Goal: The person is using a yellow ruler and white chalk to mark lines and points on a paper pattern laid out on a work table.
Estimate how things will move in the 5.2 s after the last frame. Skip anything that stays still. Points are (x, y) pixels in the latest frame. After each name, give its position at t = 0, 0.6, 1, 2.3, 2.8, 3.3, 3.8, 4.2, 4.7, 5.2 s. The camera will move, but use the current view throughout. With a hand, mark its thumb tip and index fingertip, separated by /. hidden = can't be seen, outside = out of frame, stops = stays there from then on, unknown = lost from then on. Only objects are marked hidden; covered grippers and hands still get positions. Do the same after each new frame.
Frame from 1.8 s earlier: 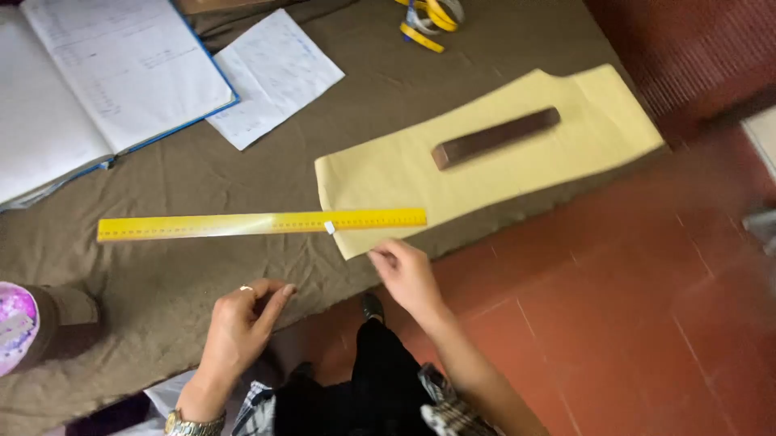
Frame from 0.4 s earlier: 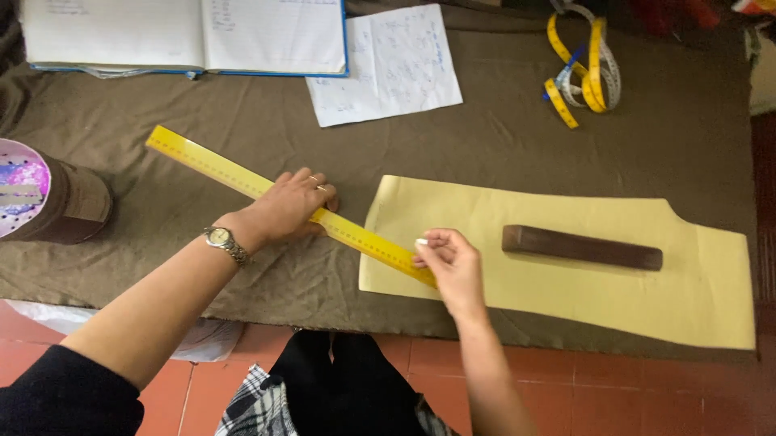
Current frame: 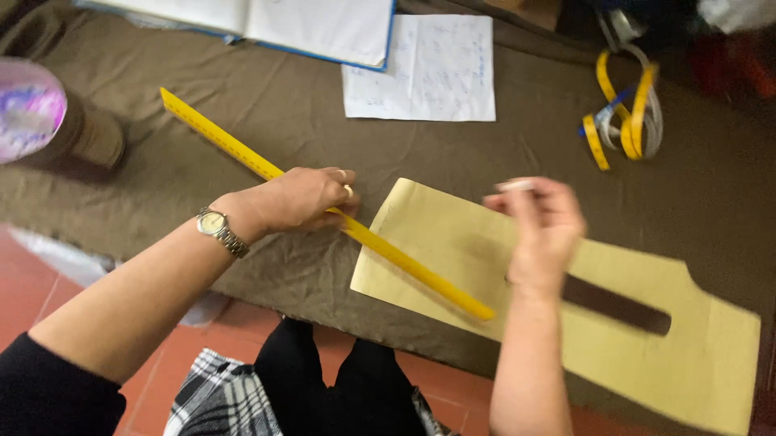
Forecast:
yellow ruler: (327, 210) (245, 368) (289, 389) (263, 384) (261, 370) (281, 357) (270, 360) (258, 370) (262, 350) (284, 356)
small white chalk: (519, 185) (396, 249) (375, 255) (376, 269) (373, 268) (339, 320) (331, 278) (308, 307) (272, 320) (310, 321)
left hand: (343, 231)/(340, 221) (241, 363)/(230, 336) (301, 351)/(297, 341) (280, 336)/(273, 330) (289, 333)/(273, 338) (311, 322)/(292, 323) (307, 328)/(285, 317) (291, 338)/(267, 327) (293, 318)/(276, 310) (317, 328)/(297, 316)
right hand: (512, 186)/(525, 180) (397, 248)/(395, 243) (376, 254)/(374, 250) (377, 266)/(376, 262) (376, 263)/(372, 264) (342, 313)/(344, 315) (334, 272)/(335, 271) (312, 300)/(312, 298) (276, 313)/(278, 311) (315, 315)/(317, 314)

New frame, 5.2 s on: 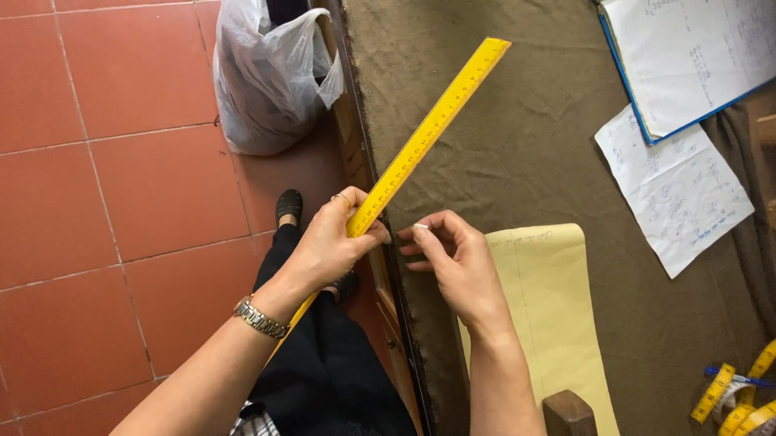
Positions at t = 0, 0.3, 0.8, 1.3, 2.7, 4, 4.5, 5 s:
yellow ruler: (360, 224) (356, 233) (330, 226) (332, 234) (344, 237) (310, 256) (305, 262) (307, 263)
small white chalk: (421, 226) (478, 220) (619, 200) (623, 196) (397, 297) (399, 297) stops
left hand: (383, 241)/(380, 214) (383, 250)/(378, 224) (357, 239)/(350, 212) (367, 239)/(351, 233) (375, 229)/(369, 236) (368, 248)/(375, 235) stops
right hand: (415, 229)/(410, 231) (471, 223)/(464, 222) (612, 202)/(615, 202) (620, 198)/(618, 201) (397, 298)/(396, 297) (398, 297)/(397, 296) stops

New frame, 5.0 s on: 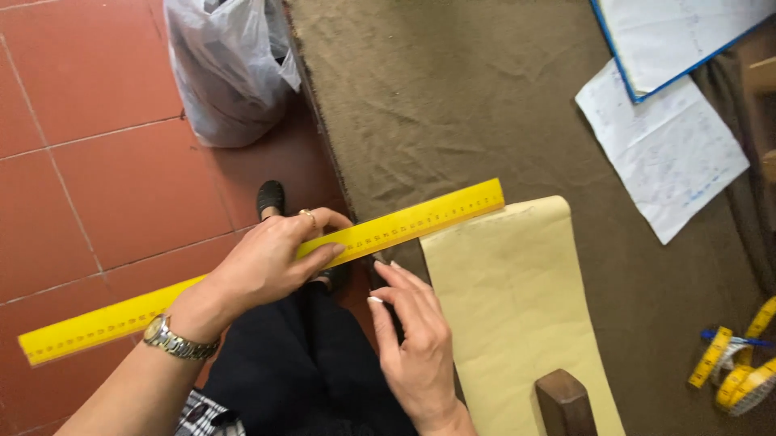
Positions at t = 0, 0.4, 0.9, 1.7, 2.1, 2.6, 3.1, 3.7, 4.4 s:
yellow ruler: (272, 264) (274, 261) (273, 262) (272, 264) (269, 268) (315, 260) (327, 255) (325, 256) (314, 252)
small white chalk: (375, 299) (373, 298) (374, 299) (399, 290) (553, 220) (514, 197) (506, 192) (506, 201) (559, 199)
right hand: (374, 301)/(372, 297) (371, 301)/(372, 295) (373, 300)/(373, 296) (397, 296)/(390, 286) (546, 225)/(547, 215) (512, 200)/(509, 203) (508, 195)/(500, 194) (507, 206)/(502, 210) (553, 202)/(548, 192)

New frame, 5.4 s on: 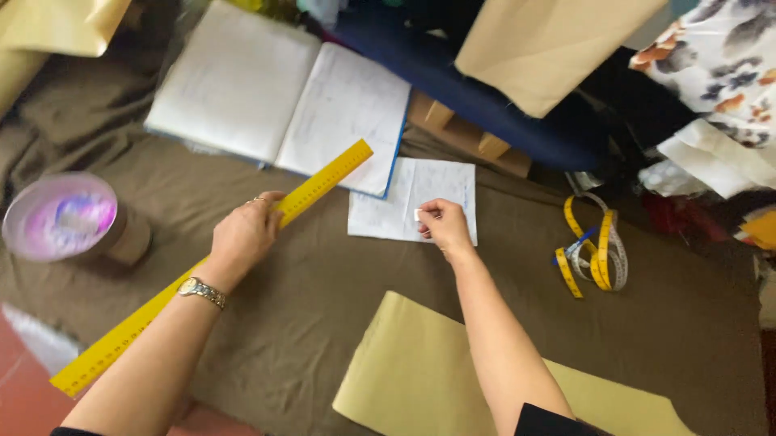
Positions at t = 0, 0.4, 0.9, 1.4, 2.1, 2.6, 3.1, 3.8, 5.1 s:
yellow ruler: (226, 254) (249, 184) hidden hidden (303, 318) (303, 318) (303, 318) (303, 318) hidden
pale yellow paper pattern: (509, 406) (509, 406) (509, 406) (509, 406) (532, 415) (524, 403) (520, 398) (520, 397) (486, 413)
dark wooden weight bar: (555, 421) (555, 421) (555, 421) (559, 432) (569, 432) (565, 427) (565, 422) (565, 423) (563, 430)
left hand: (275, 215)/(279, 199) (260, 188)/(255, 166) (331, 325)/(324, 300) (435, 362)/(421, 349) (357, 356)/(348, 360) (357, 344)/(351, 349) (350, 345)/(341, 354) (366, 347)/(356, 357) (440, 371)/(443, 351)
right hand: (419, 213)/(420, 210) (482, 269)/(484, 258) outside/(619, 429) outside/(589, 426) outside/(585, 420) outside/(589, 422) outside/(590, 421) outside/(589, 421) outside/(589, 420)

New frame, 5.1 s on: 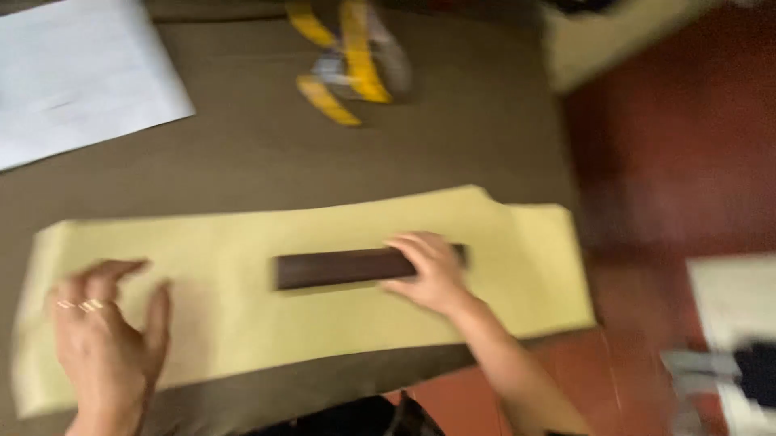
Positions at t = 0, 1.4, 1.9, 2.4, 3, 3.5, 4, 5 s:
pale yellow paper pattern: (309, 287) (364, 272) (352, 268) (363, 269) (360, 264) (351, 262) stops
dark wooden weight bar: (367, 265) (376, 274) (369, 270) (382, 272) (382, 269) (378, 269) (368, 267) (410, 262)
left hand: (161, 289)/(144, 266) (327, 297)/(330, 257) (320, 298)/(323, 255) (332, 295)/(334, 254) (331, 296)/(332, 254) (328, 294)/(328, 254) (321, 290)/(317, 251) (367, 287)/(362, 244)
right hand: (382, 281)/(389, 242) (568, 229)/(564, 218) (577, 229)/(576, 227) (570, 221)/(565, 214) (573, 259)/(568, 252) (568, 264)/(571, 265) stops

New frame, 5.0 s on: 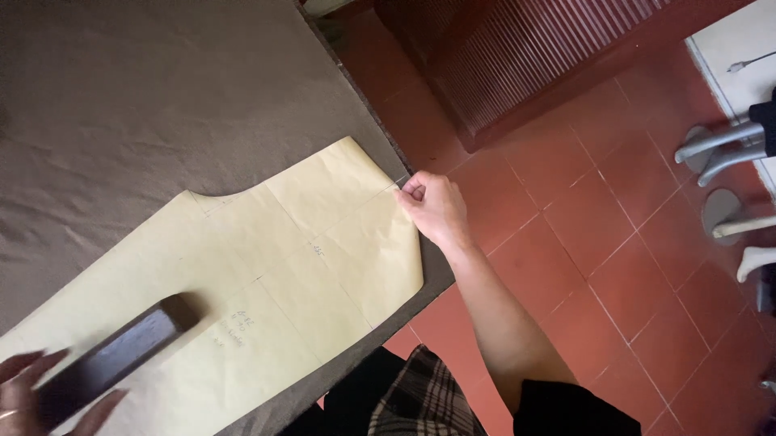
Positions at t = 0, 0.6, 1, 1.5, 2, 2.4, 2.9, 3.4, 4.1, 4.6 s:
pale yellow paper pattern: (139, 333) (132, 331) (131, 330) (130, 327) (137, 318) (141, 318) (140, 323) (153, 327) stops
left hand: (125, 383)/(66, 352) (383, 247)/(390, 206) (384, 250)/(391, 207) (390, 248)/(393, 207) (432, 260)/(402, 206) (430, 255)/(401, 209) (430, 269)/(403, 204) (298, 296)/(291, 267) (97, 407)/(50, 374) (97, 410)/(50, 373)
right hand: (398, 193)/(405, 202) (397, 196)/(403, 198) (398, 197)/(402, 199) (403, 220)/(409, 203) (438, 246)/(444, 244) (449, 264)/(434, 252) (403, 196)/(400, 187) (401, 190)/(405, 188) stops

